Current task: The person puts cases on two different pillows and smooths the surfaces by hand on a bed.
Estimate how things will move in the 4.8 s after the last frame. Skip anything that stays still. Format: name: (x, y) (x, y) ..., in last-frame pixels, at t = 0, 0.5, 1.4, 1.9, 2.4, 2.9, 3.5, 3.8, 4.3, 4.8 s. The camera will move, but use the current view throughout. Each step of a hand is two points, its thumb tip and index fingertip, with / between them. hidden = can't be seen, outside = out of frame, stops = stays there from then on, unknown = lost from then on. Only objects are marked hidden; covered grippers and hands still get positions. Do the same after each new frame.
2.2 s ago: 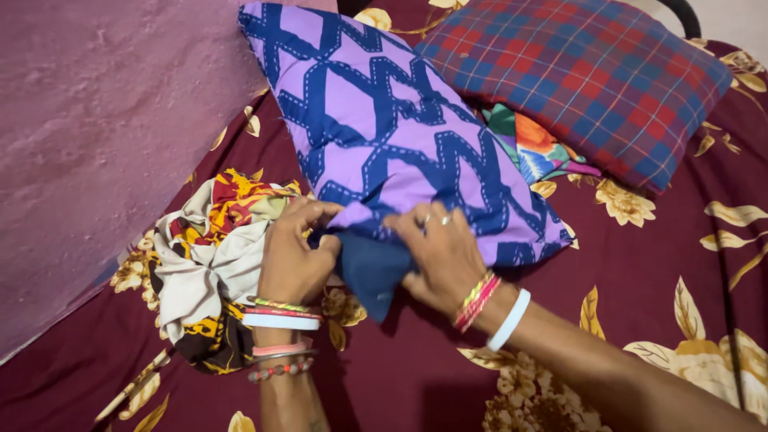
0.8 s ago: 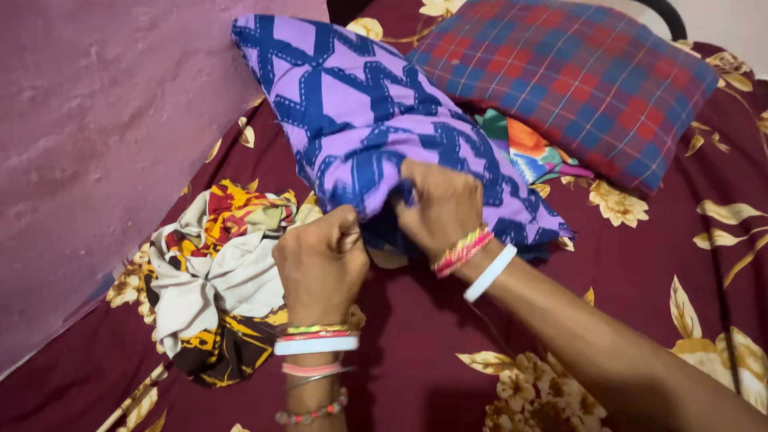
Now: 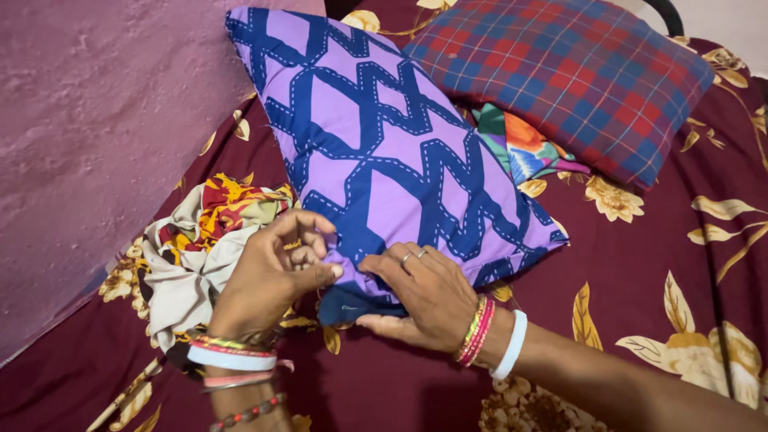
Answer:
pillow in purple and navy patterned case: (384, 156) (385, 166) (382, 175) (382, 178) (385, 176) (384, 177) (381, 165) stops
left hand: (336, 274)/(331, 232) (360, 270)/(323, 290) (441, 256)/(421, 188) (443, 289)/(413, 192) (356, 211)/(304, 196) (303, 234)/(269, 226) (298, 252)/(272, 248) (305, 260)/(257, 217) (366, 226)/(330, 193) (359, 228)/(324, 196)
right hand: (361, 331)/(362, 267) (409, 355)/(396, 297) (456, 327)/(460, 318) (495, 249)/(507, 241) (431, 286)/(432, 261) (453, 200)/(454, 171) (425, 203)/(432, 166) (423, 207)/(432, 169) (421, 209)/(430, 170) (401, 242)/(397, 198)

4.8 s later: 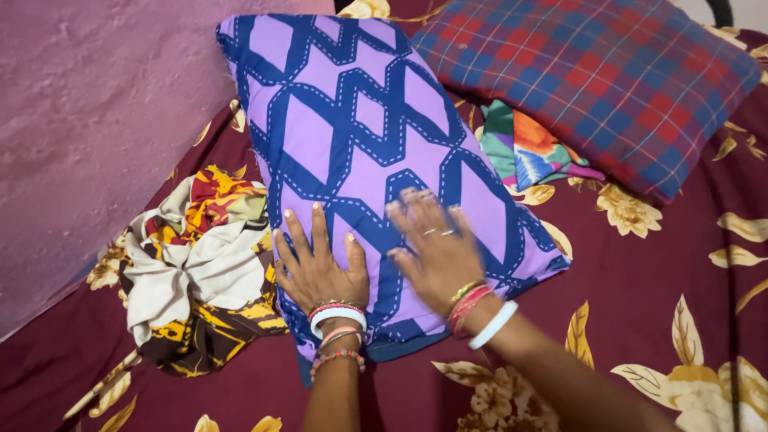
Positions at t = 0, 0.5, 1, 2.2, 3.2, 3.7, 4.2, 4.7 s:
left hand: (351, 237)/(314, 203) (350, 236)/(314, 203) (351, 238)/(314, 204) (351, 238)/(315, 205) (392, 147)/(366, 115) (314, 144)/(271, 115) (366, 160)/(324, 129) (355, 172)/(314, 142)
right hand: (396, 254)/(393, 206) (422, 170)/(439, 128) (486, 166)/(500, 149) (384, 200)/(385, 156) (412, 182)/(424, 143) (410, 178)/(423, 139) (410, 179)/(421, 141) (405, 182)/(418, 140)

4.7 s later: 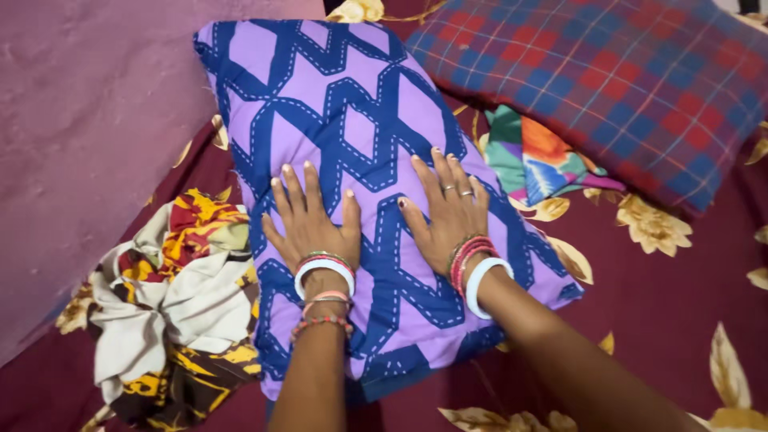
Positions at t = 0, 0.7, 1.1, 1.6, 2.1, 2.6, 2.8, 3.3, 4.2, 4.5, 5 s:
left hand: (348, 192)/(302, 160) (345, 194)/(303, 162) (344, 191)/(303, 160) (345, 191)/(303, 160) (346, 192)/(306, 160) (344, 192)/(304, 163) (345, 194)/(305, 164) (341, 195)/(303, 166) (338, 189)/(299, 160) (337, 192)/(300, 163) (345, 240)/(314, 200)
right hand: (404, 204)/(417, 156) (426, 129)/(449, 104) (381, 127)/(399, 87) (447, 135)/(453, 125) (338, 162)/(341, 119) (432, 148)/(456, 115) (353, 199)/(346, 159) (443, 147)/(463, 125) (389, 200)/(400, 146) (389, 224)/(395, 170) (402, 244)/(409, 186)

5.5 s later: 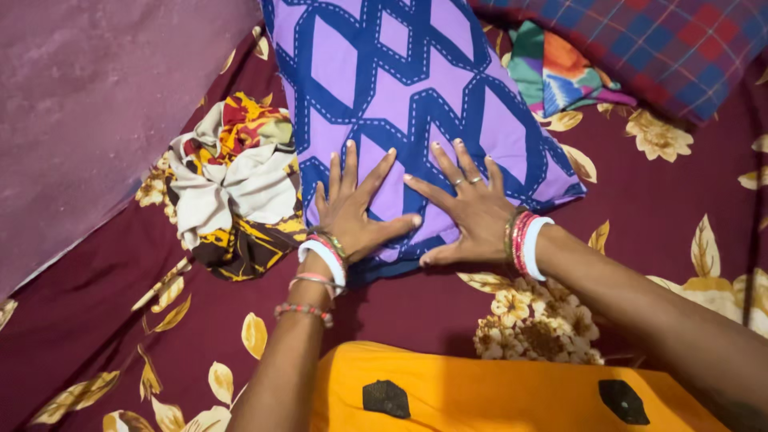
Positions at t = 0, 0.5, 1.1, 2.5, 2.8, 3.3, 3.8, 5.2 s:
pillow in purple and navy patterned case: (402, 96) (398, 94) (395, 94) (383, 125) (261, 181) outside outside outside
left hand: (416, 228)/(390, 155) (391, 233)/(385, 156) (376, 254)/(377, 248) (323, 147)/(251, 103) (146, 264)/(12, 187) outside outside outside
right hand: (425, 260)/(407, 179) (437, 218)/(399, 186) (434, 250)/(422, 238) (452, 87)/(475, 46) (361, 147)/(392, 73) outside outside outside

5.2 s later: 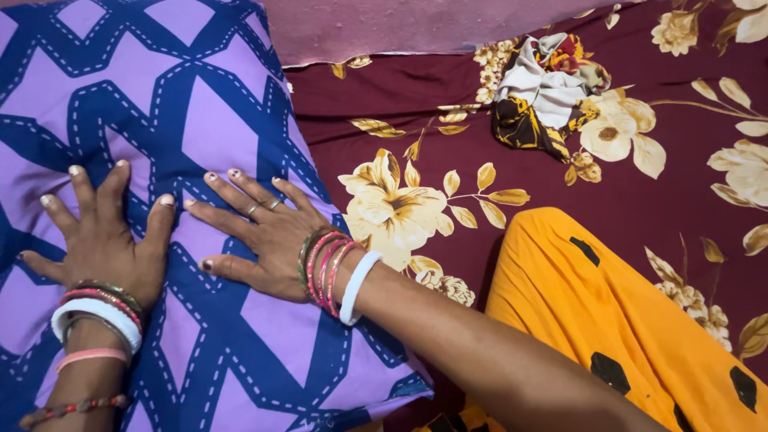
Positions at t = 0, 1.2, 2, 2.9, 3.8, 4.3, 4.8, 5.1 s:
pillow in purple and navy patterned case: (162, 228) (354, 105) hidden hidden hidden hidden hidden hidden
left hand: (172, 206)/(122, 169) (618, 108)/(603, 55) outside outside (765, 260)/outside (766, 213)/outside (749, 239)/(722, 228) (764, 226)/outside
right hand: (208, 270)/(190, 205) (642, 137)/(664, 79) outside outside outside outside (767, 276)/outside outside

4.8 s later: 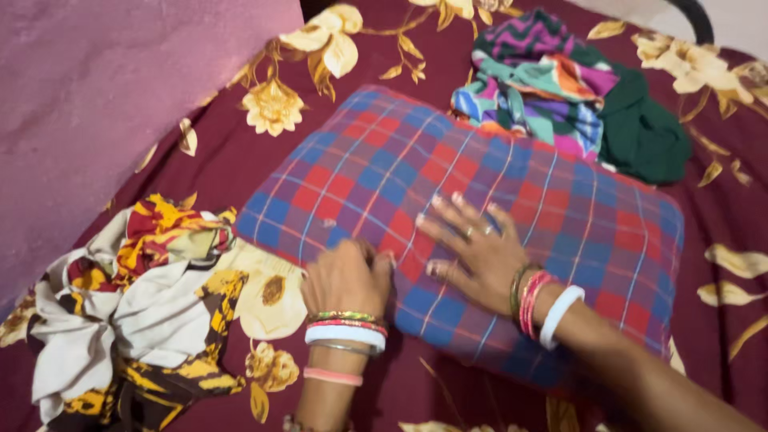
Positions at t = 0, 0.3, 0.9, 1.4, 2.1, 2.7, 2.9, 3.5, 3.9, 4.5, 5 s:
red and blue plaid pillow: (474, 240) (466, 210) (463, 207) (467, 218) (486, 215) (515, 224) (518, 219) (513, 225) stops
white, yellow and brown floral pillowcase: (134, 312) (134, 312) (134, 312) (134, 312) (134, 312) (134, 312) (134, 312) (134, 312) (134, 312) (211, 283) (357, 227)
left hand: (389, 263)/(369, 260) (391, 233)/(370, 173) (389, 230)/(365, 179) (375, 223)/(364, 218) (411, 220)/(395, 224) (423, 211)/(386, 169) (413, 210)/(372, 171) (377, 223)/(366, 182) (255, 254)/(208, 222) (271, 212)/(257, 207) (292, 218)/(257, 184)
right hand: (433, 272)/(421, 221) (443, 184)/(448, 140) (493, 198)/(507, 151) (483, 194)/(499, 185) (530, 111)/(537, 120) (484, 178)/(483, 144) (486, 174)/(483, 141) (389, 229)/(377, 186) (315, 251)/(309, 208) (292, 259)/(263, 195) (454, 191)/(462, 149)

